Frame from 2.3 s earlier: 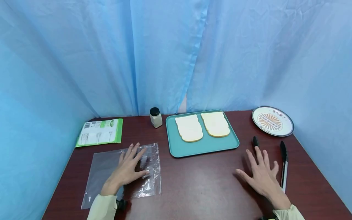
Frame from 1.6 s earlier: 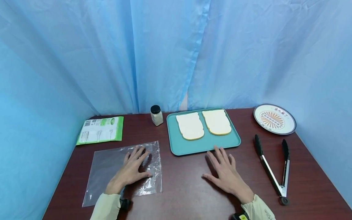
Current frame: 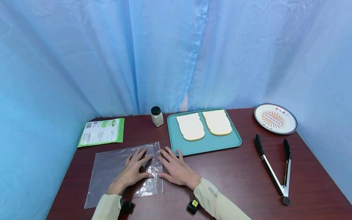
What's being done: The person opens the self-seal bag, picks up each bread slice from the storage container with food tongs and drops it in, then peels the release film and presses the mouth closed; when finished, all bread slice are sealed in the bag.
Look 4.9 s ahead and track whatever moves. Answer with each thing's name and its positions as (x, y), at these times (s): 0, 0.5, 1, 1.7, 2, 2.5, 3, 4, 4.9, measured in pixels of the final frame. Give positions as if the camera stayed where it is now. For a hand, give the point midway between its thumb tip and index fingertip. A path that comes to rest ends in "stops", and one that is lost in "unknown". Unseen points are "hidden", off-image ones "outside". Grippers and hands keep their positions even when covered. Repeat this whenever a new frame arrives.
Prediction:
left hand: (156, 164) (155, 164) (154, 163) (152, 161) (151, 159) stops

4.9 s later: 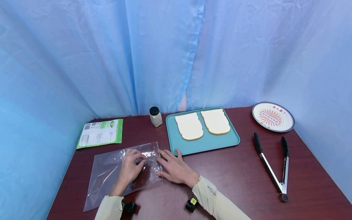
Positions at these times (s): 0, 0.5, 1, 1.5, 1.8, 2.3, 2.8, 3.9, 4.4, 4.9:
right hand: (160, 164) (159, 164) (161, 165) (160, 166) (161, 164) (177, 160) (197, 157) (264, 155) (275, 157) (277, 159)

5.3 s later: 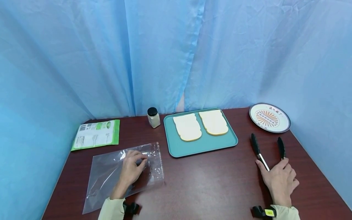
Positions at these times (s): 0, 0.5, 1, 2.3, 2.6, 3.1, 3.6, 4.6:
metal food tongs with black tips: (273, 168) (274, 167) (275, 166) (260, 160) (250, 157) (239, 155) (231, 152) (229, 149)
right hand: (274, 159) (276, 159) (275, 160) (260, 152) (249, 150) (238, 148) (231, 150) (229, 145)

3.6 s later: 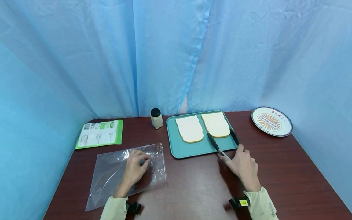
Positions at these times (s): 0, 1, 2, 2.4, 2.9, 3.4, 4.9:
metal food tongs with black tips: (233, 154) (231, 151) (235, 151) (238, 153) (233, 157) (223, 165) (206, 175)
white bread slice: (216, 125) (215, 124) (217, 122) (217, 124) (208, 129) (192, 141) (169, 167)
right hand: (233, 152) (231, 147) (235, 149) (239, 153) (236, 159) (225, 167) (210, 176)

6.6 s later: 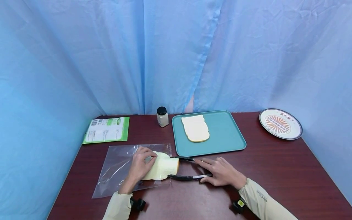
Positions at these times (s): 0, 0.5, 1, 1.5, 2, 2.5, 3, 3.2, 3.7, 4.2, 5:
metal food tongs with black tips: (195, 169) (190, 167) (187, 166) (187, 166) (186, 166) (186, 167) (184, 167) (183, 167) (183, 167) (182, 168) (181, 170)
white bread slice: (160, 166) (156, 166) (154, 166) (154, 166) (153, 167) (154, 166) (151, 166) (151, 167) (151, 167) (150, 166) (148, 170)
right hand: (199, 169) (194, 168) (191, 167) (191, 167) (191, 167) (191, 167) (188, 167) (188, 167) (188, 167) (187, 168) (186, 170)

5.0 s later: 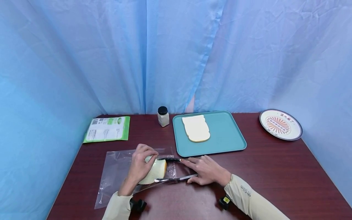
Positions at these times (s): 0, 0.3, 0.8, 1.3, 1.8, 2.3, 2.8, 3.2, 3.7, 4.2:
white bread slice: (149, 170) (149, 169) (148, 170) (145, 168) (146, 168) (145, 168) (143, 169) stops

